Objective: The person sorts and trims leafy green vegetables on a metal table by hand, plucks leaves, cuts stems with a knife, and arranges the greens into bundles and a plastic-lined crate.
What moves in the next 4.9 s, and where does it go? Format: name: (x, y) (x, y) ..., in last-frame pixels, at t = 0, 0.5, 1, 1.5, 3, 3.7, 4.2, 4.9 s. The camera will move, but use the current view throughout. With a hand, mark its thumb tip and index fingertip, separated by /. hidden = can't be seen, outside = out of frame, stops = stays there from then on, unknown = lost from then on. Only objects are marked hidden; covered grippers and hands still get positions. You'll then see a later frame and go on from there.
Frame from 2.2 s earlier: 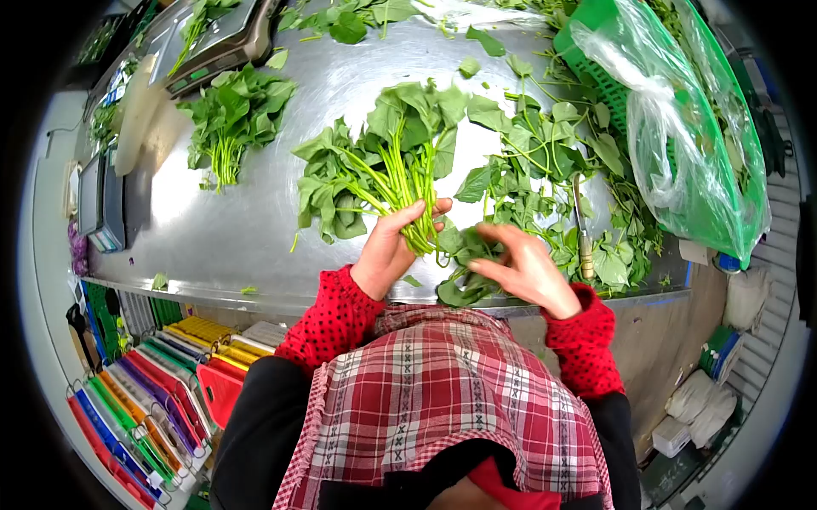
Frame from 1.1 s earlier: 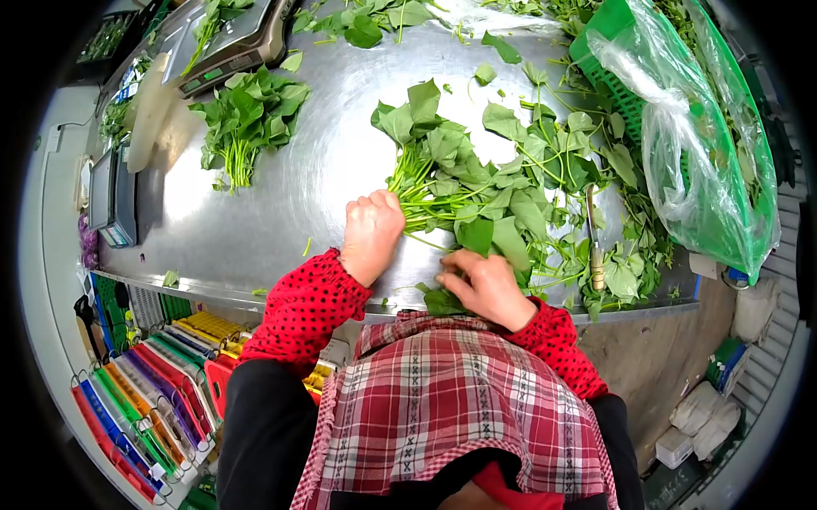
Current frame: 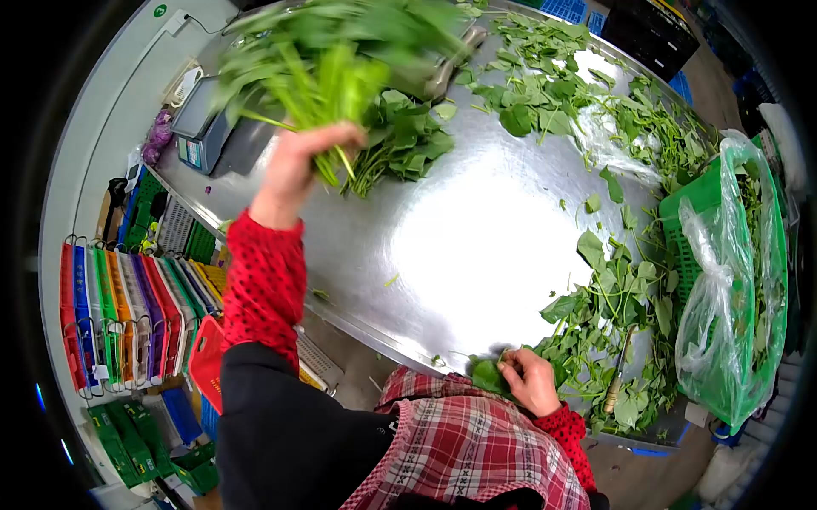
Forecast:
bunch of leafy greens: (334, 70) (348, 138) (360, 140) stops
dark leafy sprig: (489, 374) (483, 369) (517, 370) (546, 380) hidden hidden hidden hidden
pile of loose leaf trimmings: (603, 325) (603, 325) (603, 325) (608, 377) (762, 432) hidden hidden hidden
left hand: (345, 124)/(356, 126) (346, 173)/(343, 174) (385, 172)/(352, 155) (602, 369)/(612, 351) (742, 315)/(758, 297) (765, 202)/(770, 185) (773, 212)/(772, 191) (769, 223)/(771, 205)
right hand: (503, 366)/(508, 358) (490, 362)/(496, 354) (561, 353)/(571, 346) (620, 408)/(628, 411) (733, 448)/(741, 436) unknown

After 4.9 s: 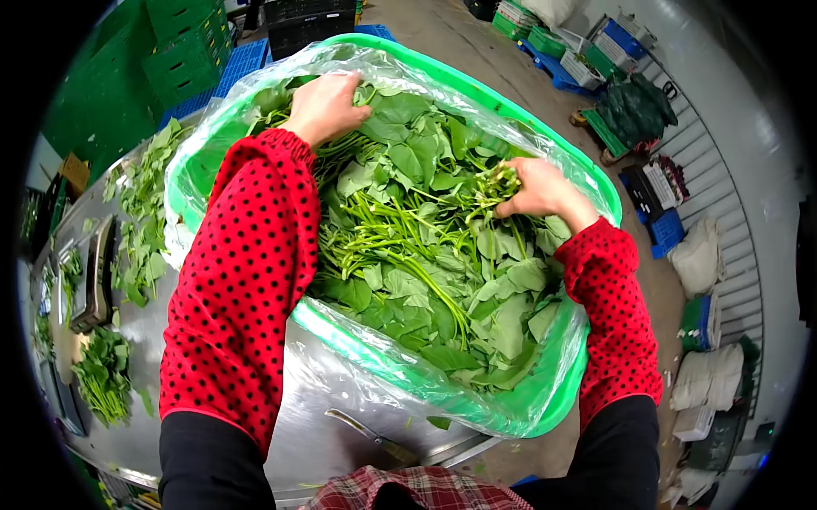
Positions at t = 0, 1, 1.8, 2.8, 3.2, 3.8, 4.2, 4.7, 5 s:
bunch of leafy greens: (483, 194) (455, 225) (452, 262) (468, 208) (481, 221) (489, 245) (478, 247) stops
left hand: (363, 106)/(353, 82) (372, 117)/(370, 97) (389, 143)/(387, 112) (397, 132)/(376, 123) (409, 211)/(425, 183) (432, 254)/(451, 225) (459, 244)/(454, 241) (435, 236)/(447, 213) (457, 231)/(449, 225)
right hand: (501, 215)/(499, 172) (456, 247)/(460, 178) (469, 268)/(450, 241) (473, 215)/(475, 171) (493, 227)/(490, 185) (498, 254)/(482, 217) (483, 264)/(462, 205) (482, 260)/(470, 208) (478, 260)/(462, 204)

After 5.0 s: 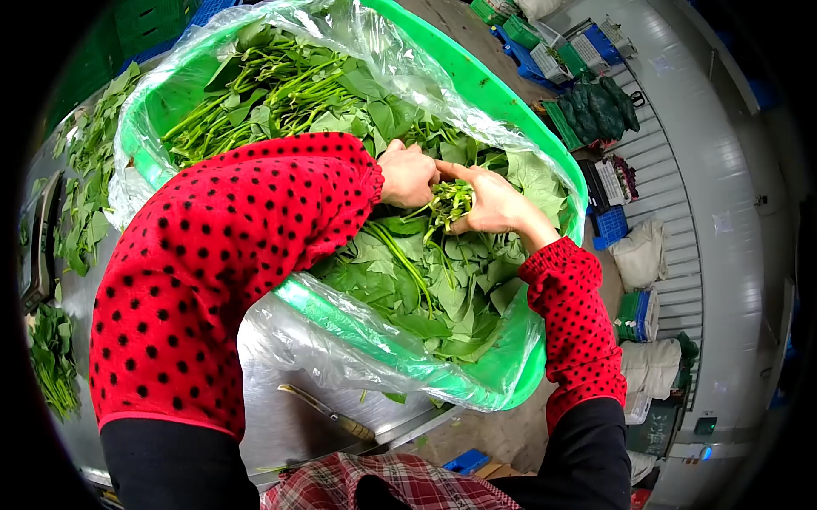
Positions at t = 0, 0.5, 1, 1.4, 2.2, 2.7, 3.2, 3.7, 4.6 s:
bunch of leafy greens: (447, 214) (471, 201) (592, 295) outside (552, 496) outside (164, 449) (168, 430) (146, 409)
curved knife with wooden handle: (329, 413) (329, 413) (329, 413) (329, 413) (329, 413) (329, 413) (329, 413) (329, 413) (255, 440)
left hand: (428, 197)/(419, 191) (450, 187)/(455, 190) (395, 203)/(417, 161) (396, 259)/(453, 271) (416, 271)/(437, 248) (262, 483)/(306, 357) (96, 403)/(91, 390) (151, 386)/(142, 373) (178, 426)/(147, 376)
right hand: (452, 228)/(438, 170) (472, 209)/(465, 176) (643, 327)/(670, 287) unknown

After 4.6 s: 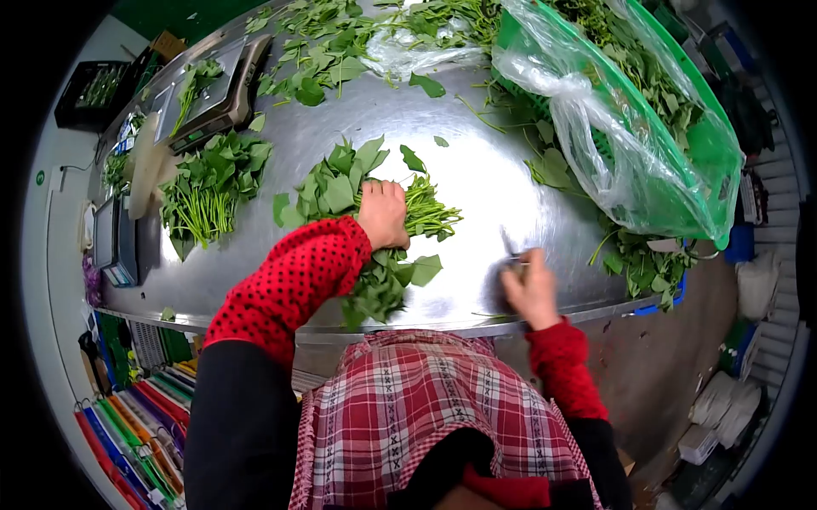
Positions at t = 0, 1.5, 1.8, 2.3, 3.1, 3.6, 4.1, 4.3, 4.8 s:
bunch of leafy greens: (370, 223) (361, 264) (348, 275) (363, 200) (380, 238) (380, 233) (405, 269) (407, 265) (412, 265)
curved knife with wooden handle: (514, 259) (441, 233) (481, 261) (505, 237) (566, 258) stops
left hand: (406, 247)/(391, 189) (384, 249)/(385, 235) (362, 241)/(371, 209) (417, 207)/(411, 197) (423, 210)/(388, 183) (370, 220)/(346, 197) (401, 294)/(404, 277) (398, 292)/(402, 281) (398, 279)/(410, 281)
right hand: (509, 270)/(522, 263) (440, 246)/(451, 231) (477, 267)/(487, 261) (496, 242)/(494, 245) (416, 245)/(439, 219) (399, 259)/(440, 244) (407, 276)/(418, 251) (415, 275)/(419, 258) (412, 287)/(413, 271)

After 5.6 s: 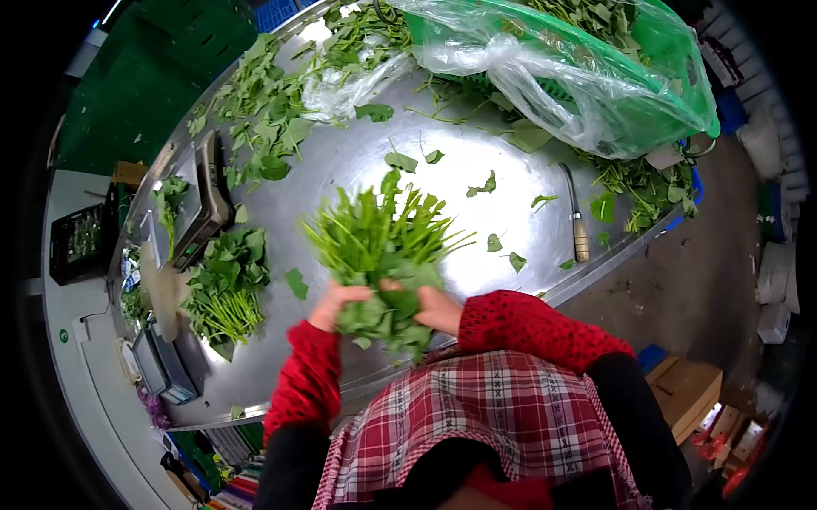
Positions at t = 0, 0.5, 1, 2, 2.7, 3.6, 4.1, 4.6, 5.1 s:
bunch of leafy greens: (383, 265) (391, 332) (389, 333) (384, 335) (383, 336) (387, 335) (386, 336) (388, 341) (396, 345)
right hand: (396, 311)/(385, 297) (440, 345)/(428, 328) (458, 330)/(456, 294) (450, 333)/(456, 339) (501, 219)/(491, 215) (485, 213)/(483, 219) (475, 240)/(474, 230) (444, 279)/(437, 272) (452, 230)/(458, 246)

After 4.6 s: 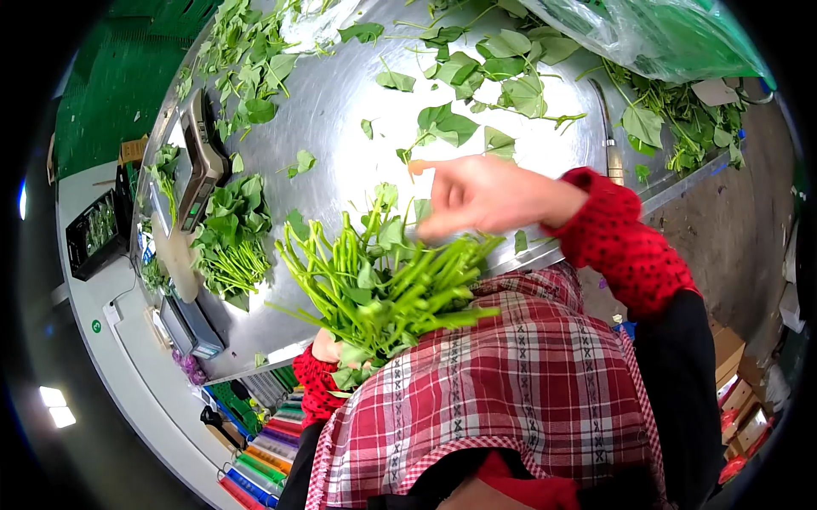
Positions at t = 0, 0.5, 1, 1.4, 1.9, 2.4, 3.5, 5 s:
bunch of leafy greens: (380, 293) (389, 298) (371, 306) (373, 298) (384, 295) (383, 294) (392, 300) (396, 298)
left hand: (368, 361)/(381, 298) (367, 377)/(386, 306) (377, 364)/(395, 283) (385, 368)/(398, 290) (393, 368)/(407, 301) (386, 371)/(402, 302) (382, 378)/(398, 318) (391, 372)/(405, 309)
right hand: (433, 225)/(428, 214) (442, 160)/(453, 180) (383, 331)/(408, 261) (369, 272)/(388, 263) (391, 298)/(415, 274) (391, 237)/(410, 221) (424, 170)/(433, 173) (428, 254)/(425, 223)

